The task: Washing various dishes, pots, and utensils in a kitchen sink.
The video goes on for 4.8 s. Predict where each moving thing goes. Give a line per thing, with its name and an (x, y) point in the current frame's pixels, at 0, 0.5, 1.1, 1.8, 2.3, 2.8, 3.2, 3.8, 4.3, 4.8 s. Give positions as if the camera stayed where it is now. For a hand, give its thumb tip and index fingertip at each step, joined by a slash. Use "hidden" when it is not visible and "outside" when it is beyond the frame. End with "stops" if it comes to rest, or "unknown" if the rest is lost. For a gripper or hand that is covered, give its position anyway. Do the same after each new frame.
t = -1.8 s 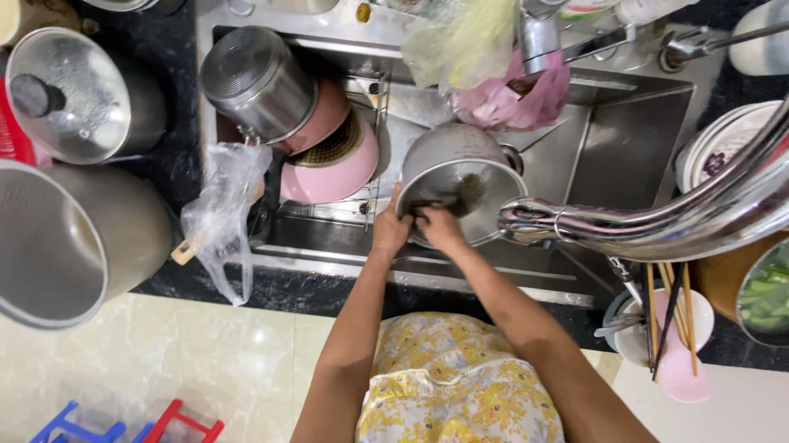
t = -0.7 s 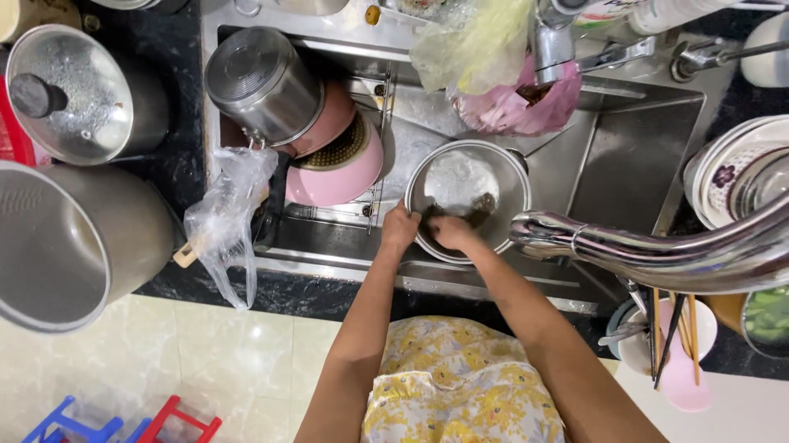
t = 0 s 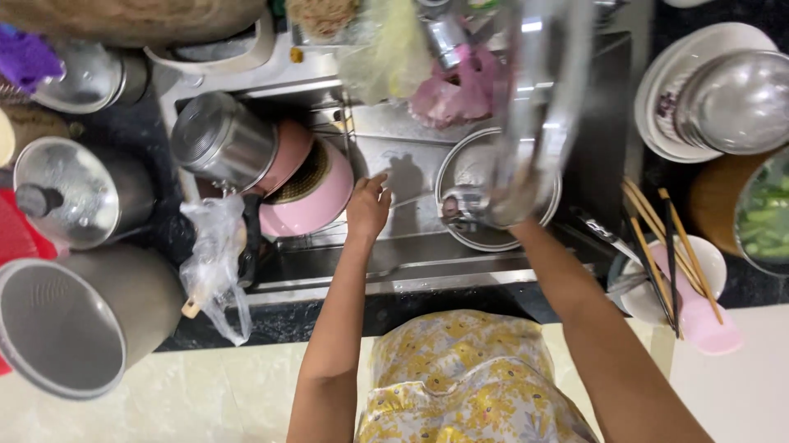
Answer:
small metal rice cooker pot: (496, 188) (454, 187) (462, 193) (491, 170) (464, 196) (455, 190) (457, 201) (459, 201) (456, 202) (454, 190)
dark brown scouring cloth: (422, 205) (468, 196) (479, 194) (485, 181) (507, 149) (532, 112) stops
left hand: (388, 192)/(384, 175) (397, 177)/(391, 175) (433, 158)/(431, 133) (446, 191)/(462, 155) (416, 209)/(412, 172) (407, 202)/(402, 172) (409, 205)/(405, 175) (408, 201)/(406, 172) (412, 207)/(405, 178) (395, 200)/(386, 182)
right hand: (456, 238)/(446, 222) (459, 226)/(454, 219) (468, 227)/(466, 226) (483, 216)/(477, 210) (440, 233)/(441, 226) (448, 254)/(443, 246) (476, 252)/(465, 243) (495, 254)/(472, 244) (463, 229)/(459, 219) (508, 155)/(506, 143)

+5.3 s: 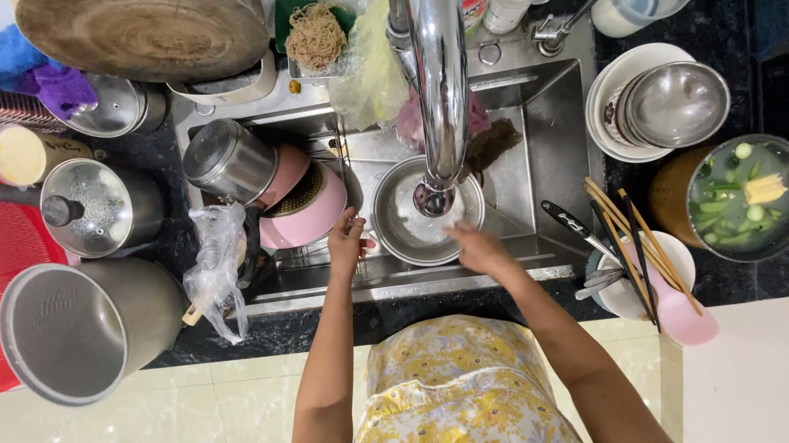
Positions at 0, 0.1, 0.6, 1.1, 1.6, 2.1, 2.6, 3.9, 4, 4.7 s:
small metal rice cooker pot: (428, 212) (427, 209) (400, 191) (400, 213) (396, 199) (384, 187) stops
dark brown scouring cloth: (492, 143) (492, 143) (492, 143) (492, 143) (492, 143) (500, 141) (508, 130) (483, 142) stops
small clear bottle: (370, 244) (369, 243) (352, 255) (346, 267) (360, 265) (370, 255) (367, 252) hidden hidden hidden
red bottle cap: hidden hidden hidden (321, 268) (335, 261) (345, 247) (347, 244) hidden hidden hidden
left hand: (360, 223)/(355, 208) (355, 221)/(349, 209) (320, 225)/(332, 224) (318, 236)/(321, 239) (335, 232)/(340, 230) (343, 218)/(352, 218) (344, 212)/(351, 211) (416, 185)/(408, 167) (425, 190)/(415, 177) (420, 193)/(408, 181)
right hand: (462, 243)/(444, 220) (472, 255)/(446, 237) (441, 211)/(444, 211) (442, 205)/(439, 212) (420, 251)/(422, 239) (473, 162)/(476, 149) (507, 164)/(518, 148) (429, 171)/(425, 165) (434, 177)/(418, 168) (433, 168)/(422, 166)

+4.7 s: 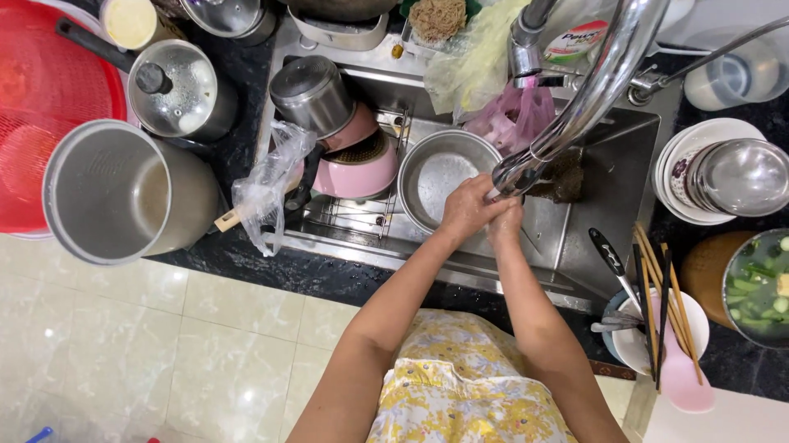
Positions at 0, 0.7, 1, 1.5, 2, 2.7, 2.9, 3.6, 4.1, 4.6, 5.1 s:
small metal rice cooker pot: (449, 181) (449, 181) (449, 181) (449, 181) (456, 175) (520, 191) (518, 205) (466, 201) (453, 184) (444, 183) (444, 188)
small clear bottle: hidden hidden hidden hidden hidden (366, 191) (372, 192) (375, 196) (367, 208) (349, 227) (351, 232)
left hand: (513, 203)/(503, 188) (509, 202)/(498, 188) (508, 195)/(517, 180) (483, 166)/(488, 156) (431, 154)/(432, 146) (369, 154)/(364, 142) (374, 156)/(370, 145) (376, 163)/(375, 152) (368, 176)/(364, 167) (337, 189)/(350, 189) (339, 193)/(353, 192)
right hand: (510, 186)/(499, 181) (534, 96)/(535, 78) (543, 97)/(534, 82) (533, 125)/(523, 119) (463, 222)/(473, 216) (576, 185)/(565, 196) (571, 183)/(566, 202) (510, 185)/(504, 195) (459, 237)/(460, 232) (461, 243)/(462, 225) (483, 243)/(480, 231)

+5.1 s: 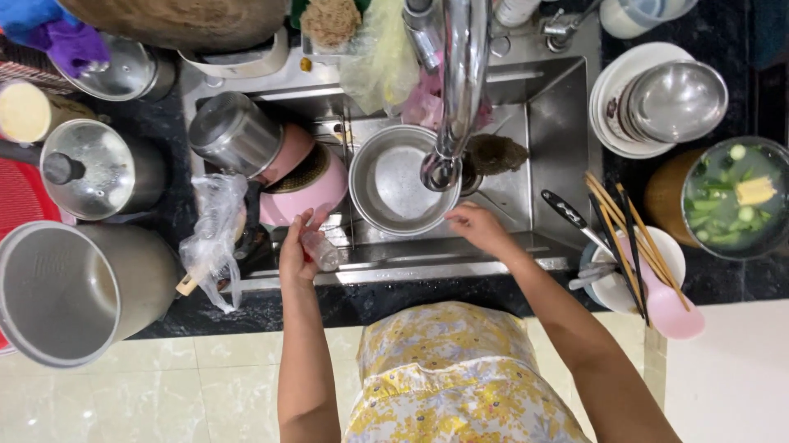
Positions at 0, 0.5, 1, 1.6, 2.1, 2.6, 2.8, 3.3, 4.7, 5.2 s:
small clear bottle: (320, 250) (336, 236) (338, 221) (371, 220) (377, 218) (456, 191) (475, 168) (480, 173) (345, 240) (362, 227)
red bottle cap: (304, 256) (310, 243) (312, 232) (338, 233) (334, 220) hidden hidden hidden hidden hidden
chrome gooseneck faucet spout: (464, 80) (464, 80) (464, 80) (464, 80) (464, 80) (480, 81) (572, 62) outside stops
left hand: (297, 216)/(311, 210) (301, 209)/(316, 205) (312, 200)/(317, 195) (334, 201)/(342, 193) (316, 210)/(331, 207) (434, 161)/(447, 132) (493, 115)/(517, 81) (470, 86)/(483, 59) (330, 243)/(328, 242) (336, 241)/(331, 235)
right hand: (451, 225)/(446, 214) (467, 258)/(462, 245) (634, 264)/(670, 241) (426, 233)/(426, 202) (382, 243)/(383, 219) (442, 204)/(456, 171) (461, 184)/(482, 150) (470, 179)/(487, 155) (365, 235)/(351, 234) (308, 248)/(306, 240)

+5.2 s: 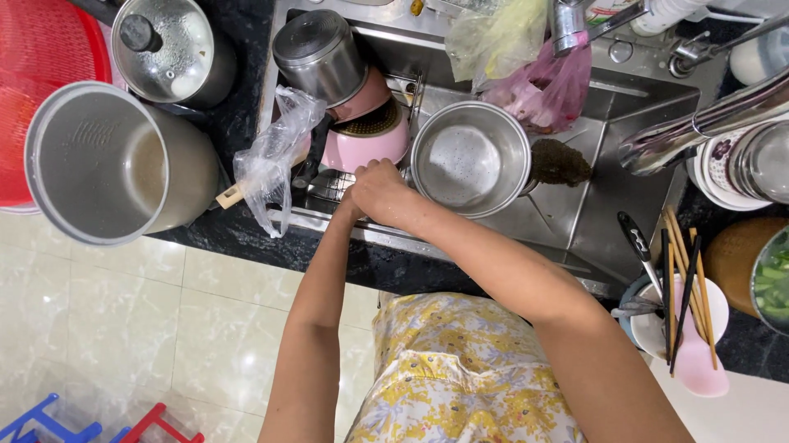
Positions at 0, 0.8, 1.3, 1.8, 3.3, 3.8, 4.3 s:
dark brown scouring cloth: (558, 162) (558, 162) (558, 162) (558, 162) (558, 162) (577, 156) (615, 131)
small clear bottle: (430, 196) (463, 183) (518, 188) stops
red bottle cap: hidden (428, 158) (487, 127) stops
bunch of chopsticks, spoons and pink rice paddle: (681, 293) (681, 293) (681, 293) (649, 309) (548, 186) (509, 189) (512, 193)
small white bowl: (679, 316) (679, 316) (679, 316) (669, 323) (553, 200) (551, 215) (551, 215)
left hand: (383, 199)/(377, 190) (446, 189)/(440, 166) (673, 330)/(722, 299) (653, 303)/(689, 298) (565, 198)/(554, 199) (517, 203)/(510, 218) (529, 200)/(515, 214)
right hand: (373, 201)/(372, 192) (484, 195)/(487, 180) (618, 341)/(597, 330) (637, 340)/(633, 337) (574, 215)/(584, 203) (580, 174)/(571, 165) (622, 126)/(639, 107)

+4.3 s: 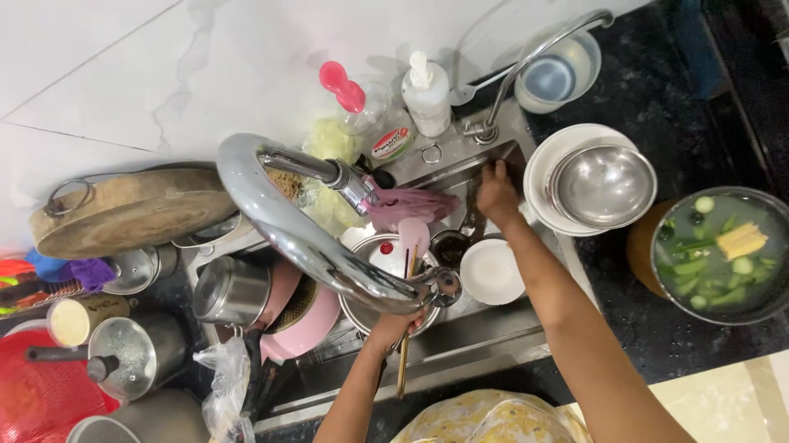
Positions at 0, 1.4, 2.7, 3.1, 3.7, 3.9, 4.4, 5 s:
dark brown scouring cloth: (483, 191) (490, 207) stops
bunch of chopsticks, spoons and pink rice paddle: (408, 305) (454, 278) (441, 264) (465, 265) (436, 269) (438, 268) (443, 269) (446, 273)
chrome gooseneck faucet spout: (308, 240) (333, 246) (345, 246) stops
left hand: (425, 303)/(421, 320) (478, 270)/(480, 270) (474, 266)/(472, 276) (477, 296)/(468, 284) (434, 273)/(444, 260) (451, 264)/(447, 260) (440, 275)/(439, 263) (448, 302)/(434, 300)
right hand: (482, 187)/(484, 166) (447, 316)/(419, 295) (456, 323)/(453, 297) (516, 244)/(479, 237) (543, 260)/(522, 244) (526, 269)/(511, 252) (472, 268)/(463, 267) (504, 241)/(483, 231)

